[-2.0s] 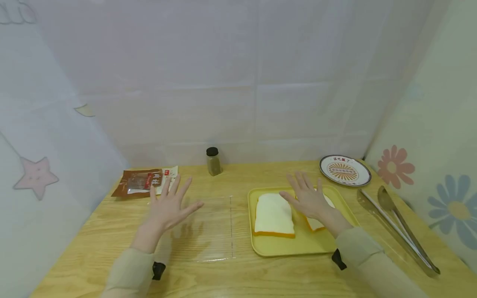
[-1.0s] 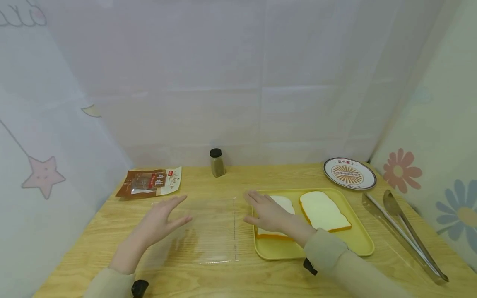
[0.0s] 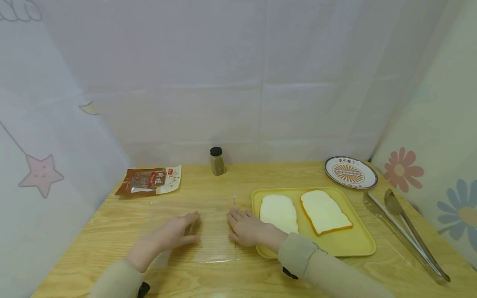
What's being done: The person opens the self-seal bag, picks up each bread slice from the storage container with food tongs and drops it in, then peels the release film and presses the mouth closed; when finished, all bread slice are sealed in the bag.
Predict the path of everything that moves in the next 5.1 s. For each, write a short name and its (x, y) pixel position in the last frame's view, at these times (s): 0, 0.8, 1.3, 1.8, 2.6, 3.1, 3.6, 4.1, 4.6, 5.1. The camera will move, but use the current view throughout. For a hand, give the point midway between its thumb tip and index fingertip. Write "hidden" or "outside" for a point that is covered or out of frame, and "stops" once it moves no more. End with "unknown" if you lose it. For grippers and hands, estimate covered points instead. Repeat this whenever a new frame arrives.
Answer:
right hand: (221, 226) (220, 230) (225, 238) (227, 234) (225, 234) (220, 229) (219, 227) (215, 233) (208, 235) unknown

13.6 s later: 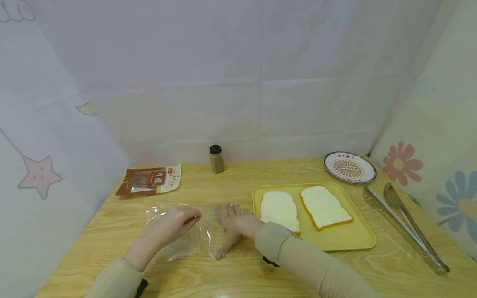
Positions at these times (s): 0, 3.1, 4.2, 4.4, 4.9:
clear plastic self-seal bag: (190, 232) (190, 226) (195, 224) stops
metal food tongs: (404, 224) hidden (387, 257) (385, 256) (379, 256)

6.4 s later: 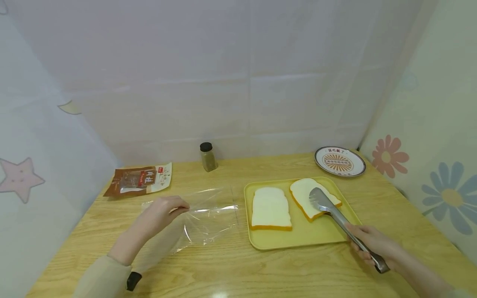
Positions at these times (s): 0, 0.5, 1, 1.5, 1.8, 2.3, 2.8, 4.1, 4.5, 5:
metal food tongs: (344, 226) (347, 222) (345, 222) (344, 218) (336, 217) (310, 219) (297, 215) (264, 213) (254, 213) (247, 214)
white bread slice with orange crust: (313, 199) (314, 199) (313, 196) (308, 193) (291, 196) (263, 209) (250, 214) (222, 218) (213, 220) (206, 221)
right hand: (340, 234) (343, 230) (340, 230) (340, 225) (333, 223) (311, 225) (298, 220) (265, 215) (255, 216) (247, 217)

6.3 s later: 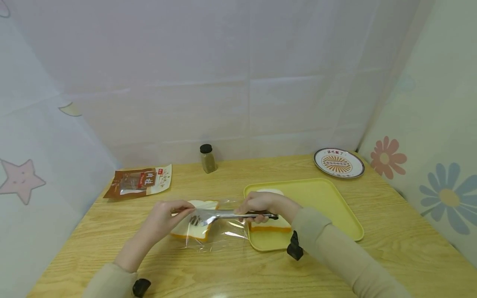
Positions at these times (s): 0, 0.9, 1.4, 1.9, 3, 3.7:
metal food tongs: (232, 216) (222, 217) (219, 219) (222, 218) (258, 211) (293, 213)
white bread slice with orange crust: (194, 219) (184, 219) (183, 223) (183, 225) stops
left hand: (188, 212) (184, 211) (182, 210) (181, 211) (174, 210) (179, 215)
right hand: (233, 218) (221, 219) (219, 221) (222, 220) (258, 214) (291, 217)

